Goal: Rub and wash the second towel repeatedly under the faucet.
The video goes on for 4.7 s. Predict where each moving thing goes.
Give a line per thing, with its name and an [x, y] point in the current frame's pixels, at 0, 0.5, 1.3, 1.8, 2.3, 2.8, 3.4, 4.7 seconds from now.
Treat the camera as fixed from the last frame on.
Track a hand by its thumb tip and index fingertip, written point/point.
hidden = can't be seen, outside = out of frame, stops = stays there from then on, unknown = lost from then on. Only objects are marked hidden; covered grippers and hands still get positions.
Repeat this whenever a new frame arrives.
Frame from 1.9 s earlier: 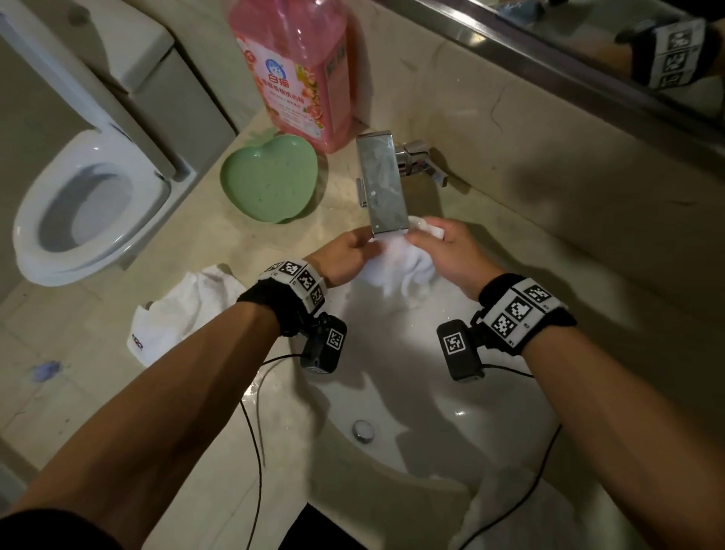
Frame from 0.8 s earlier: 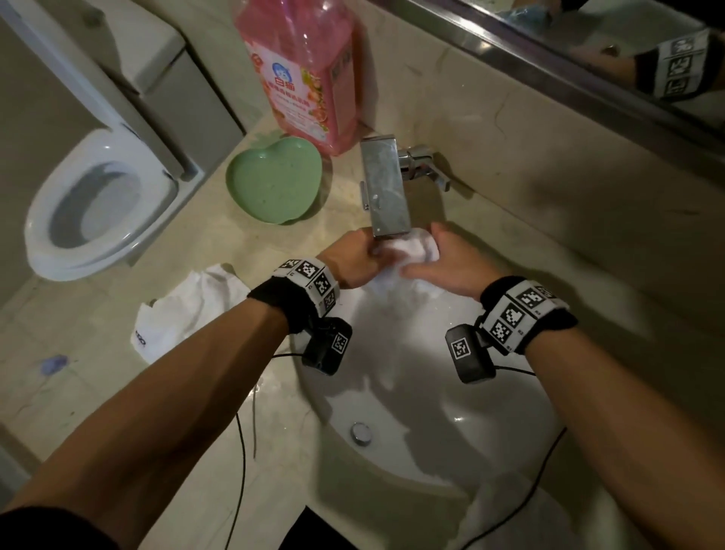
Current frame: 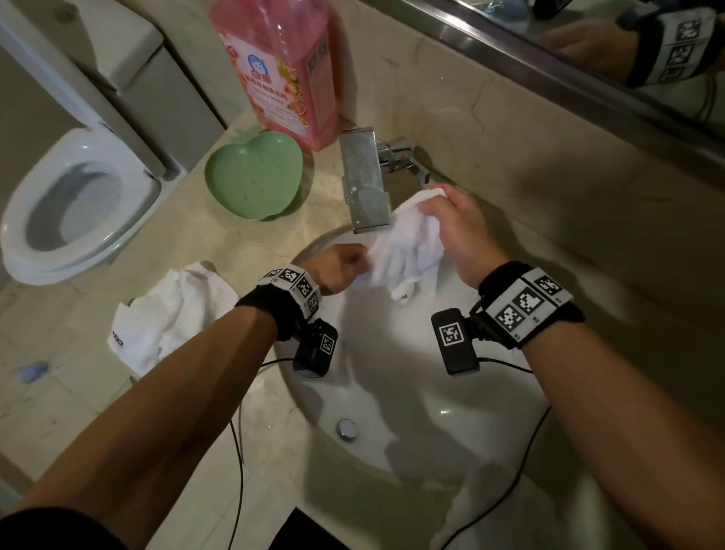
small wet white towel: [404, 249] [368, 266] [371, 271] [367, 278] [372, 269] [377, 269] [366, 262] [345, 250]
left hand: [368, 260]/[364, 271] [371, 237]/[382, 227] [321, 227]/[321, 240] [351, 238]/[353, 250] [361, 256]/[368, 255] [366, 250]/[353, 247] [319, 220]/[331, 233] [324, 208]/[312, 219]
right hand: [422, 203]/[416, 202] [361, 257]/[364, 228] [411, 264]/[430, 268] [375, 277]/[377, 266] [354, 298]/[371, 263] [398, 260]/[392, 256] [417, 251]/[419, 240] [379, 243]/[371, 231]

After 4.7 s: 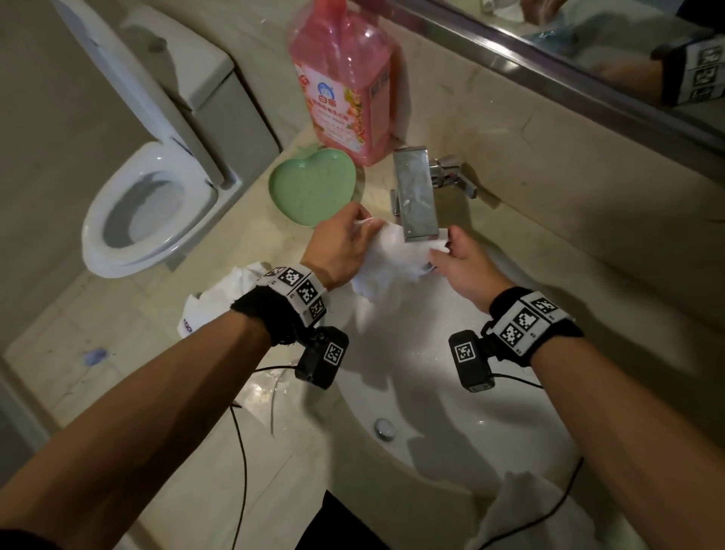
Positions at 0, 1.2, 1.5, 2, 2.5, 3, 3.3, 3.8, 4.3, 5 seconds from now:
small wet white towel: [393, 257] [432, 276] [406, 283] [424, 272] [435, 268] [385, 261] [375, 263] [433, 272] [432, 267] [418, 267]
left hand: [378, 218]/[366, 228] [412, 276]/[401, 244] [379, 255]/[372, 251] [400, 269]/[401, 248] [415, 258]/[408, 247] [369, 239]/[362, 247] [353, 240]/[351, 246] [427, 247]/[413, 243] [403, 233]/[405, 238] [406, 293]/[406, 252]
right hand: [424, 252]/[417, 241] [443, 274]/[465, 249] [422, 273]/[425, 252] [437, 278]/[444, 245] [458, 251]/[456, 237] [410, 252]/[409, 246] [397, 247]/[405, 255] [453, 227]/[459, 252] [450, 238]/[457, 248] [434, 263]/[420, 236]

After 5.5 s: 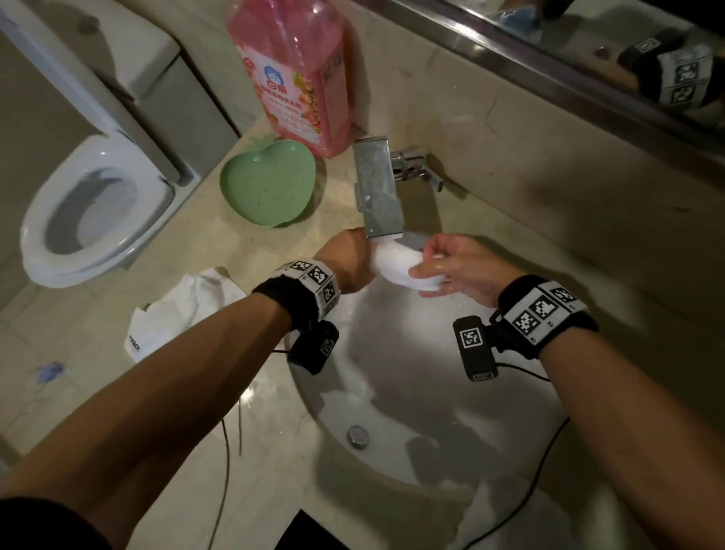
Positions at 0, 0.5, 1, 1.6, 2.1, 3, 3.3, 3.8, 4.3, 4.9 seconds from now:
small wet white towel: [401, 264] [394, 259] [393, 258] [372, 259] [401, 260] [347, 264] [355, 263] [391, 263] stops
left hand: [379, 259]/[377, 244] [391, 265]/[386, 236] [398, 263]/[395, 250] [372, 280]/[363, 233] [410, 268]/[408, 242] [324, 231]/[318, 242] [330, 228]/[322, 239] [381, 273]/[376, 239] [384, 254]/[384, 240] [378, 262]/[375, 264]
right hand: [407, 277]/[421, 257] [381, 283]/[400, 261] [397, 270]/[402, 256] [372, 274]/[366, 251] [396, 273]/[408, 244] [382, 255]/[387, 256] [388, 241]/[388, 255] [398, 260]/[391, 234] [401, 285]/[404, 256] [382, 270]/[391, 258]

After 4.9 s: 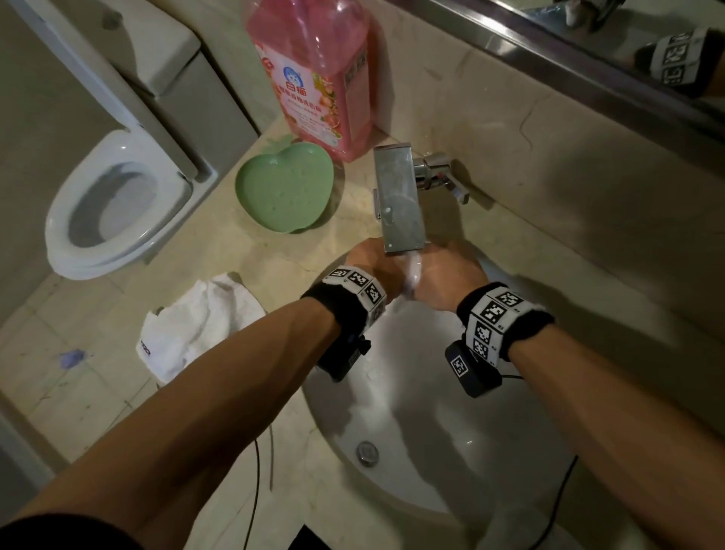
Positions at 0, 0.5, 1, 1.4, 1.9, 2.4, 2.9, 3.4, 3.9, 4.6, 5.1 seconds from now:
small wet white towel: [412, 273] [411, 269] [389, 274] [410, 273] [408, 274] [366, 284] [396, 283] [410, 279] [382, 280] [403, 267] [415, 269]
left hand: [395, 273]/[392, 274] [411, 279]/[417, 252] [378, 290]/[385, 242] [401, 283]/[401, 246] [403, 269]/[404, 253] [350, 248]/[351, 239] [366, 281]/[373, 252] [361, 271]/[386, 243] [368, 281]/[366, 263] [391, 287]/[396, 252] [402, 268]/[396, 271]
right hand: [399, 281]/[408, 269] [407, 281]/[414, 261] [392, 298]/[383, 274] [406, 297]/[413, 249] [416, 281]/[432, 270] [381, 292]/[389, 263] [423, 272]/[414, 241] [450, 282]/[426, 267] [402, 300]/[400, 278] [399, 289]/[402, 257] [398, 299]/[401, 273]

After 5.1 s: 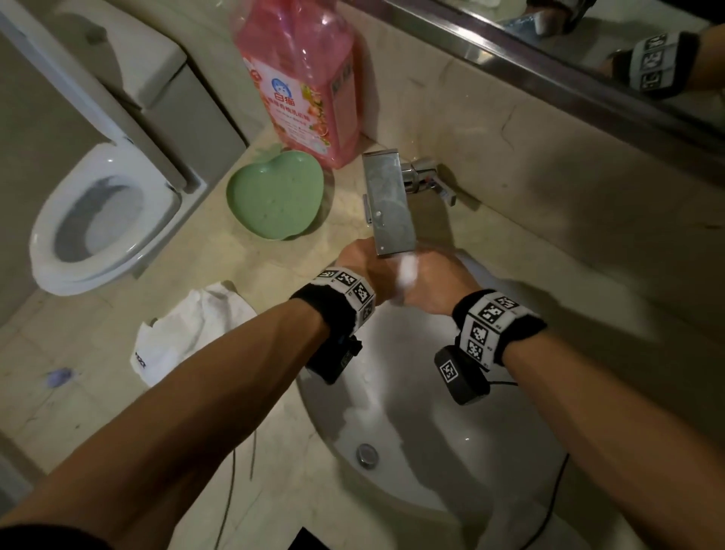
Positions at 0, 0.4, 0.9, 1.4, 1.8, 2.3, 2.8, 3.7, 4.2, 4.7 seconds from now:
small wet white towel: [407, 271] [408, 277] [386, 274] [381, 284] [402, 281] [381, 285] [405, 286] [394, 287] [359, 284] [356, 274]
right hand: [392, 301]/[393, 275] [403, 293]/[401, 268] [377, 297]/[376, 265] [380, 287]/[379, 272] [396, 307]/[406, 284] [389, 261]/[387, 264] [417, 250]/[428, 264] [448, 246]/[445, 260] [413, 271]/[410, 267] [387, 256]/[390, 255]

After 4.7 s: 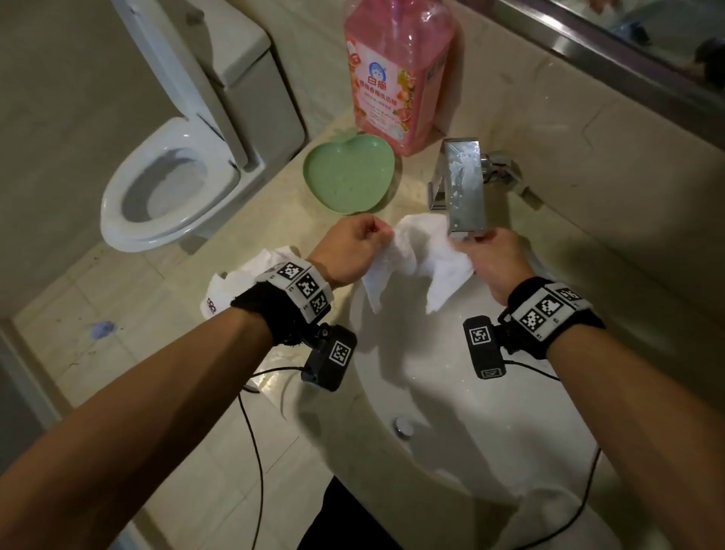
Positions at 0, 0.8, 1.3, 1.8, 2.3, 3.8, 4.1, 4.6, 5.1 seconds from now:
small wet white towel: [419, 252] [461, 271] [450, 266] [421, 249] [454, 260] [452, 251] [438, 267] [450, 256] [461, 265]
left hand: [388, 228]/[390, 239] [437, 259]/[437, 242] [432, 253]/[425, 235] [419, 230]/[410, 235] [451, 299]/[453, 249] [439, 273]/[428, 232] [444, 282]/[428, 247] [467, 280]/[458, 258] [459, 255]/[468, 253]
right hand: [448, 241]/[452, 239] [478, 264]/[459, 242] [482, 273]/[466, 255] [415, 267]/[422, 246] [470, 264]/[466, 234] [454, 258]/[455, 234] [427, 260]/[433, 242] [445, 259]/[447, 251] [473, 273]/[471, 251]

